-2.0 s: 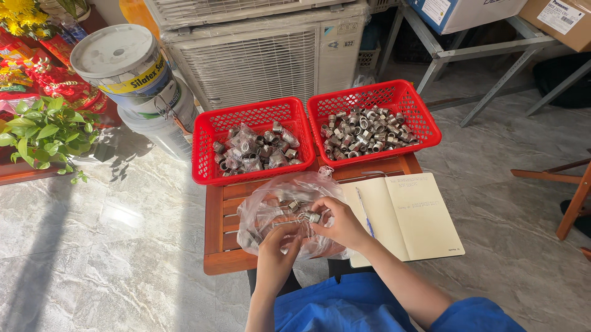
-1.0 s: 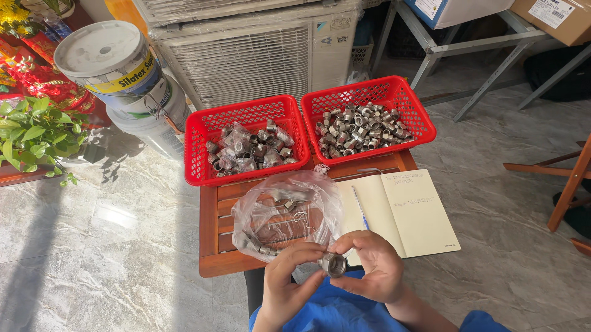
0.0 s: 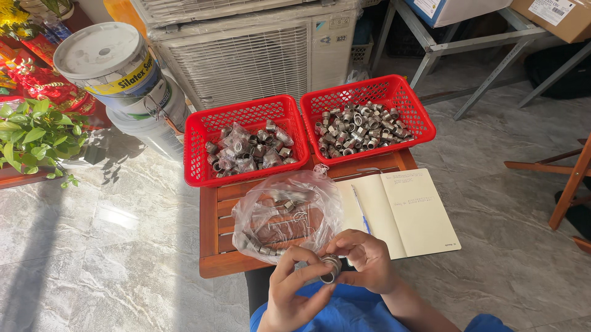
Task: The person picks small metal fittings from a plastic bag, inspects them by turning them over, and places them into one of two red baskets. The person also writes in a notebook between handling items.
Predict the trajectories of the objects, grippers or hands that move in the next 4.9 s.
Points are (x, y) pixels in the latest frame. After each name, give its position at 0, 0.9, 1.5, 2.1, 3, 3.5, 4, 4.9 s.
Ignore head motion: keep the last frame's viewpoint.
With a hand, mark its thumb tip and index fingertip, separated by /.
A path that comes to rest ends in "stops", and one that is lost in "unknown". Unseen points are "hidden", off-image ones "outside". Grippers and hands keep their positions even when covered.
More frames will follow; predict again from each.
metal threaded fitting: (330, 268) (334, 244) (378, 118) hidden hidden hidden hidden hidden
metal threaded fitting: hidden hidden hidden (295, 194) (304, 218) (323, 253) (329, 264) (319, 274)
left hand: (333, 282)/(329, 266) (331, 256)/(326, 239) (316, 257)/(318, 250) (309, 261)/(311, 254) (297, 241)/(293, 222) (319, 263)/(312, 244) (327, 271)/(320, 251) (325, 284)/(314, 262)
right hand: (337, 280)/(339, 246) (343, 247)/(334, 233) (388, 110)/(387, 105) (296, 209)/(287, 196) (309, 226)/(303, 210) (328, 265)/(326, 241) (332, 279)/(331, 253) (325, 278)/(318, 256)

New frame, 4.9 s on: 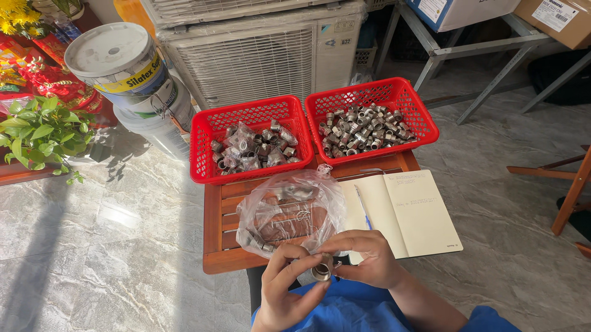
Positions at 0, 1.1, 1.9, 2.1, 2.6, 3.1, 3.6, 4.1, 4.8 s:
metal threaded fitting: (322, 268) (358, 133) hidden hidden hidden hidden hidden hidden hidden
blue and clear ballpoint pen: (364, 209) (364, 209) (364, 209) (376, 206) (455, 167) (469, 168) (467, 169) (465, 170) (463, 173)
left hand: (327, 277)/(317, 256) (309, 266)/(305, 248) (355, 254)/(359, 241) (369, 260)/(373, 250) (378, 250)/(380, 233) stops
right hand: (327, 272)/(321, 250) (354, 124)/(358, 119) (346, 203)/(359, 184) (361, 209)/(356, 199) (431, 182)/(441, 173) (439, 164)/(437, 170) (429, 172)/(438, 180) (432, 173)/(440, 180) (433, 175)/(440, 183)

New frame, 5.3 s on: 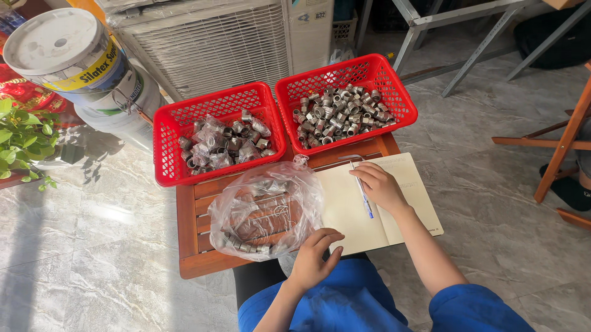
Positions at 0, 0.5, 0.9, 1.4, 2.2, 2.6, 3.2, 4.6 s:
metal threaded fitting: hidden (263, 253) (266, 250) (270, 244) (290, 243) (296, 253) (302, 264) (296, 261)
blue and clear ballpoint pen: (363, 192) (310, 216) stops
clear plastic bag: (266, 209) (268, 212) (274, 210) (273, 209) (253, 216) stops
left hand: (340, 248)/(342, 238) (251, 234)/(255, 226) (247, 252)/(262, 242) (263, 250)/(266, 237) (288, 253)/(279, 237) (294, 261)/(285, 243) (296, 257)/(292, 246) (290, 279)/(282, 258)
right hand: (363, 175)/(347, 170) (307, 206)/(298, 204) (269, 258)/(259, 244) (274, 251)/(268, 238) (299, 254)/(299, 225) (305, 268)/(305, 236) (296, 270)/(296, 253) (310, 273)/(302, 241)

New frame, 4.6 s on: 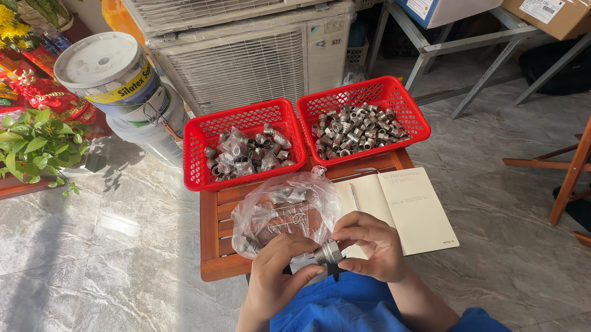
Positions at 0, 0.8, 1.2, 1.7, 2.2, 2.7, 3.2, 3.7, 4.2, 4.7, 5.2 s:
metal threaded fitting: hidden hidden hidden (297, 198) (307, 226) (325, 253) (327, 262) (323, 259) (325, 271) (327, 259) (341, 145)
left hand: (323, 268)/(315, 250) (281, 238)/(283, 235) (278, 241)/(280, 236) (284, 242)/(286, 239) (298, 236)/(293, 222) (315, 263)/(310, 247) (324, 260)/(321, 247) (316, 266)/(309, 252) (326, 274)/(326, 263) (319, 272)/(312, 250) (299, 245)/(298, 232)
right hand: (340, 265)/(333, 236) (326, 131)/(326, 115) (298, 214)/(295, 204) (297, 203)/(296, 192) (314, 234)/(308, 218) (331, 263)/(329, 240) (324, 272)/(332, 254) (332, 269)/(338, 244) (320, 268)/(323, 255) (334, 271)/(336, 248) (351, 150)/(352, 145)

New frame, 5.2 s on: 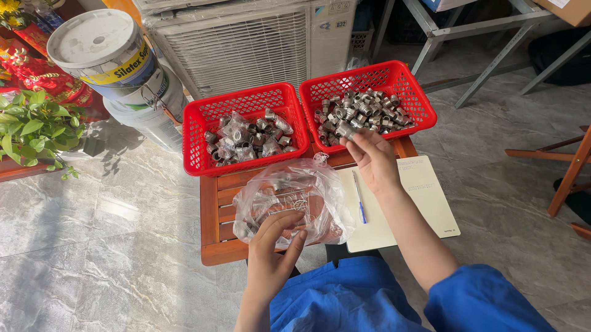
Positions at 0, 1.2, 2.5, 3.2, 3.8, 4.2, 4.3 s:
metal threaded fitting: hidden hidden (321, 234) (319, 252) (316, 259) (320, 245) (319, 246)
left hand: (303, 232)/(302, 218) (286, 242)/(288, 235) (311, 246)/(307, 230) (319, 251)/(317, 235) (322, 264)/(317, 249) (311, 254)/(307, 240) (311, 255)/(307, 241)
right hand: (356, 137)/(357, 132) (304, 176)/(300, 167) (331, 242)/(326, 220) (319, 262)/(317, 241) (314, 256)/(309, 239) (327, 253)/(329, 233) (328, 256)/(329, 234)

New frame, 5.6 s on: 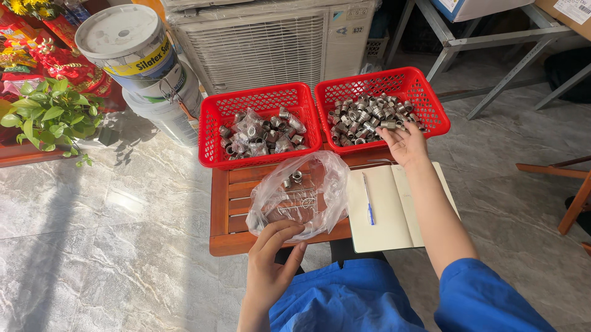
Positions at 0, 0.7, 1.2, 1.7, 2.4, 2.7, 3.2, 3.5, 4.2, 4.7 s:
metal threaded fitting: (296, 176) (298, 177) (300, 178) (324, 215) (367, 249) (362, 253) (350, 242) (348, 255) (350, 236) (375, 117)
left hand: (303, 242)/(304, 230) (277, 240)/(278, 233) (278, 243)/(279, 236) (298, 231)/(296, 215) (341, 272)/(338, 252) (344, 259)/(344, 245) (330, 257)/(328, 242) (343, 265)/(342, 255) (329, 251)/(327, 237) (278, 245)/(279, 240)
right hand: (404, 117)/(388, 119) (300, 184)/(292, 170) (301, 183)/(297, 172) (326, 225)/(328, 209) (357, 275)/(362, 248) (345, 274)/(350, 247) (346, 263)/(344, 240) (329, 258)/(325, 240) (347, 255)/(347, 230) (383, 112)/(375, 115)

